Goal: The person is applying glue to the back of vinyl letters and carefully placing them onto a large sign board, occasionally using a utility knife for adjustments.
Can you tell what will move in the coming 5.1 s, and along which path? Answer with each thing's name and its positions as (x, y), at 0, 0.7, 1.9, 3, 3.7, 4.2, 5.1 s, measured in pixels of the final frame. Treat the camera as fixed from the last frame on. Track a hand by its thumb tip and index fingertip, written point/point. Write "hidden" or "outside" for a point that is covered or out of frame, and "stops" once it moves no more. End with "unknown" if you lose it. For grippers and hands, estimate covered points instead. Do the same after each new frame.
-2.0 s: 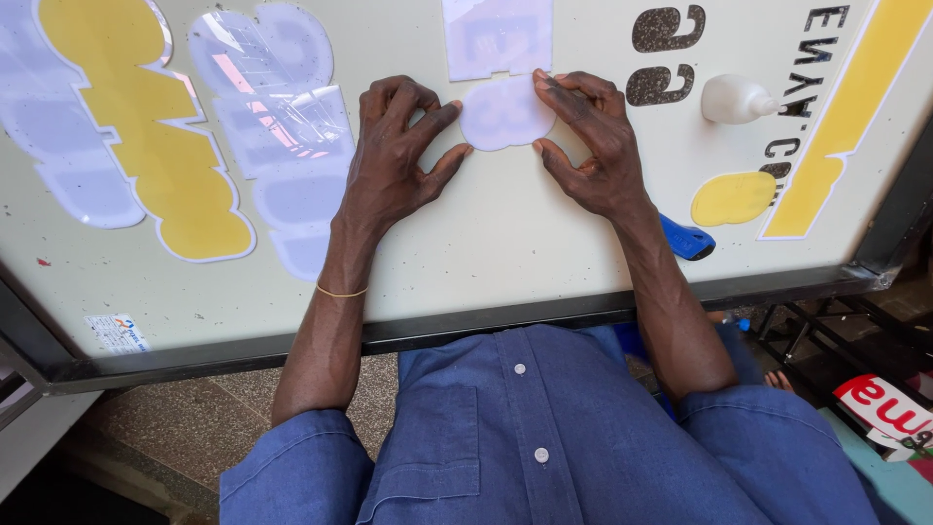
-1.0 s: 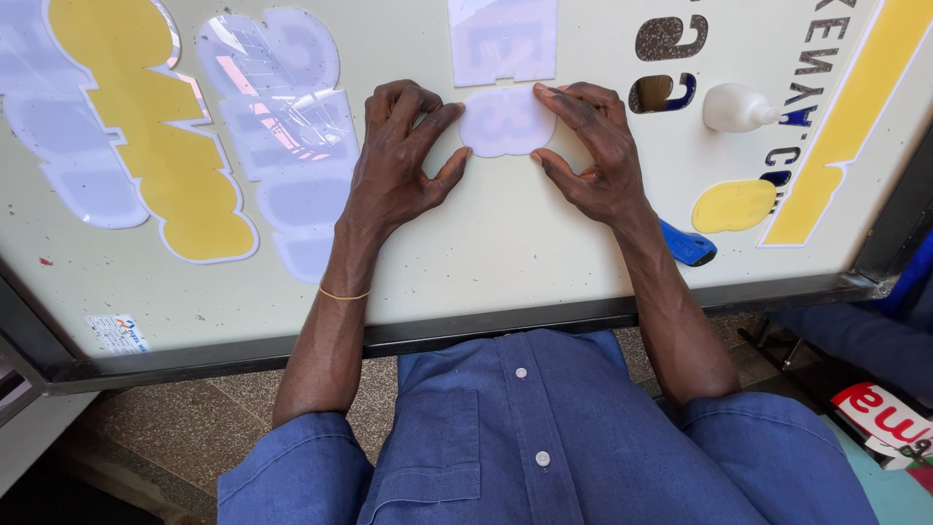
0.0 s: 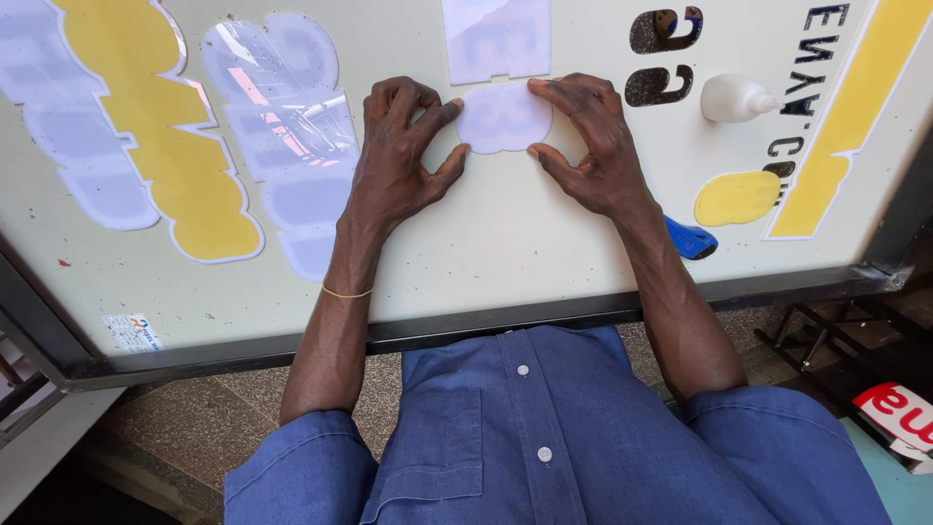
right hand: (529, 144)/(536, 87) (529, 150)/(536, 88) (526, 160)/(534, 93) (524, 160)/(523, 111) (534, 142)/(522, 75) (529, 146)/(517, 85) (518, 143)/(509, 103)

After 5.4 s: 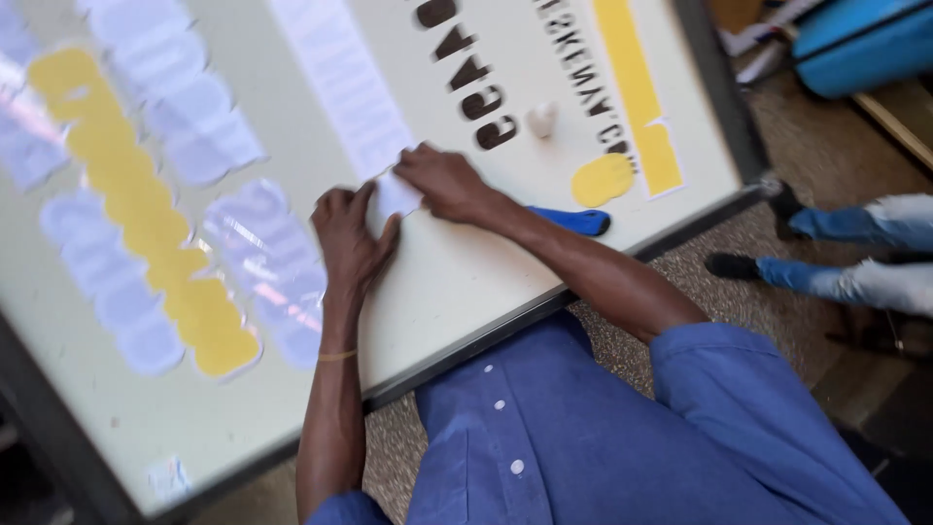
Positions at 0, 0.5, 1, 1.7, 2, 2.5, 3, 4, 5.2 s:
white glue bottle: (542, 121) (542, 121) (542, 121) (542, 121) (542, 121) (542, 121) (542, 121) (542, 121) (397, 334)
left hand: (396, 220)/(373, 186) (407, 217)/(376, 186) (408, 219)/(377, 191) (408, 215)/(380, 183) (409, 214)/(382, 188) (408, 217)/(381, 189) (408, 219)/(381, 190) (381, 203)/(379, 200) (257, 214)/(294, 205)
right hand: (424, 206)/(402, 180) (425, 206)/(407, 188) (425, 206)/(408, 191) (424, 204)/(405, 184) (424, 206)/(406, 186) (426, 210)/(406, 188) (425, 212)/(408, 190) (545, 155)/(583, 107) (397, 353)/(379, 340)

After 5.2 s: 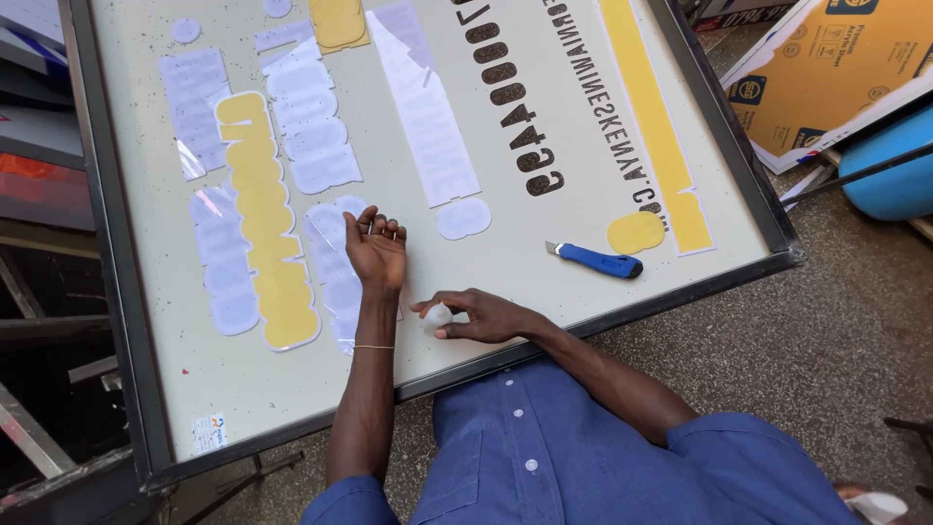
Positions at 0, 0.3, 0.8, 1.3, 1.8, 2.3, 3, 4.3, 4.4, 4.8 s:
white glue bottle: (437, 316) (444, 311) (584, 248) (587, 266) (690, 201) (709, 187) (614, 223) (453, 292) (467, 283) (536, 244)
blue utility knife: (596, 260) (596, 260) (596, 260) (570, 246) (674, 180) (687, 172) (700, 203) stops
long scalloped yellow and white acrylic cutout: (267, 219) (267, 219) (267, 219) (267, 219) (267, 219) (267, 219) (267, 219) (273, 221) (287, 204) (479, 143)
small yellow oval cutout: (636, 232) (636, 232) (636, 232) (636, 232) (636, 232) (637, 225) (590, 242) (636, 232) stops
left hand: (343, 213)/(373, 211) (381, 203)/(416, 207) (478, 226)/(475, 220) (485, 264)/(495, 257) (629, 252)/(625, 247) (633, 243)/(623, 231) (601, 250)/(596, 243) (271, 275)/(263, 277) (283, 264)/(280, 264) (461, 235)/(423, 205)
right hand: (435, 331)/(421, 319) (438, 327)/(420, 309) (568, 260)/(573, 239) (596, 269)/(589, 256) (682, 212)/(692, 194) (698, 195)/(710, 183) (601, 246)/(605, 231) (434, 312)/(439, 300) (442, 300)/(447, 283) (496, 251)/(499, 225)

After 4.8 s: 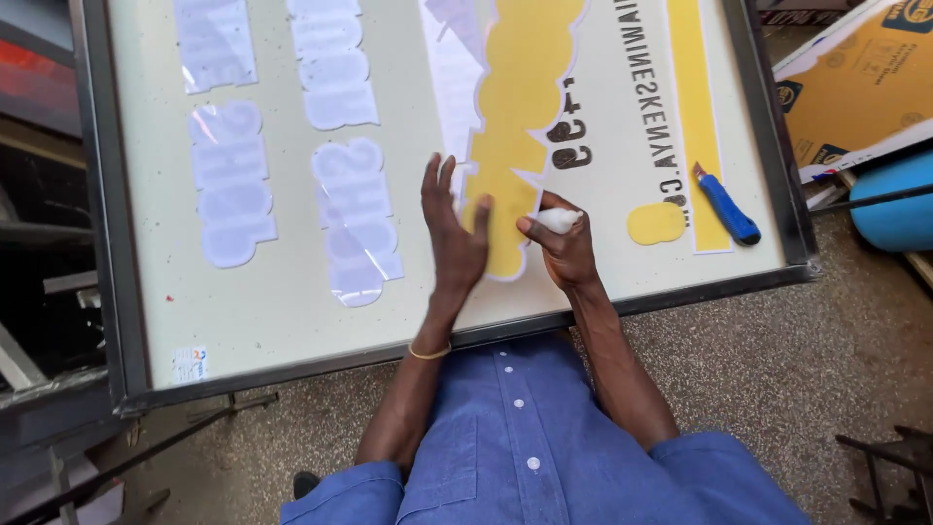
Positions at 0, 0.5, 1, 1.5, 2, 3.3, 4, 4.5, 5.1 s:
white glue bottle: (558, 220) (608, 253) (678, 225) (723, 147) stops
long scalloped yellow and white acrylic cutout: (520, 102) (517, 120) (601, 69) (652, 106) (681, 78) (605, 166) (540, 276) (585, 269) (558, 272)
left hand: (485, 197)/(450, 159) (609, 202)/(593, 140) (675, 187)/(594, 139) (618, 204)/(600, 146) (621, 191)/(620, 119) (660, 268)/(652, 189) (537, 253)/(542, 230) (537, 235)/(591, 268) (636, 359)/(729, 339)
right hand: (517, 221)/(524, 194) (574, 272)/(576, 255) (648, 233)/(647, 226) (697, 145)/(712, 137) (754, 148)/(807, 104) (648, 187)/(640, 156) (712, 341)/(741, 309) (745, 360)/(712, 322) (714, 349)/(675, 292)

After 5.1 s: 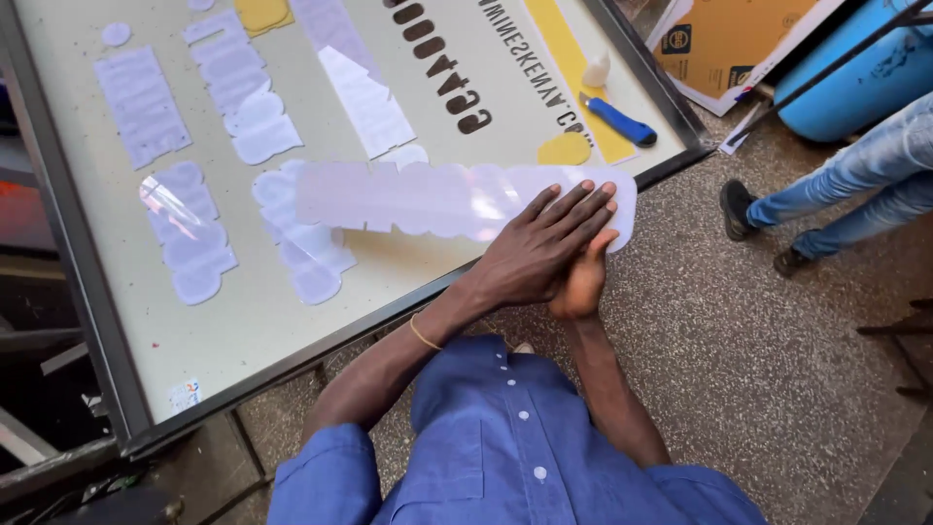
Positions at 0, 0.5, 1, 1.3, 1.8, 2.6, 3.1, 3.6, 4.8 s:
long scalloped yellow and white acrylic cutout: (464, 201) (423, 220) (455, 214) (500, 180) (598, 177) (600, 172) (640, 197) (644, 231) (502, 231)
left hand: (559, 258)/(613, 204) (505, 251)/(551, 201) (445, 233)/(483, 189) (411, 221)/(439, 170) (473, 179)/(507, 142) (535, 242)/(523, 185) (383, 198)/(356, 156) (482, 253)/(522, 207) (480, 283)/(500, 215)
right hand: (623, 229)/(577, 193) (596, 202)/(545, 179) (615, 186)/(563, 168) (665, 172)/(616, 135) (579, 169)/(568, 145) (606, 168)/(597, 144) (635, 196)/(631, 170) (620, 232)/(618, 204) (577, 233)/(538, 196)

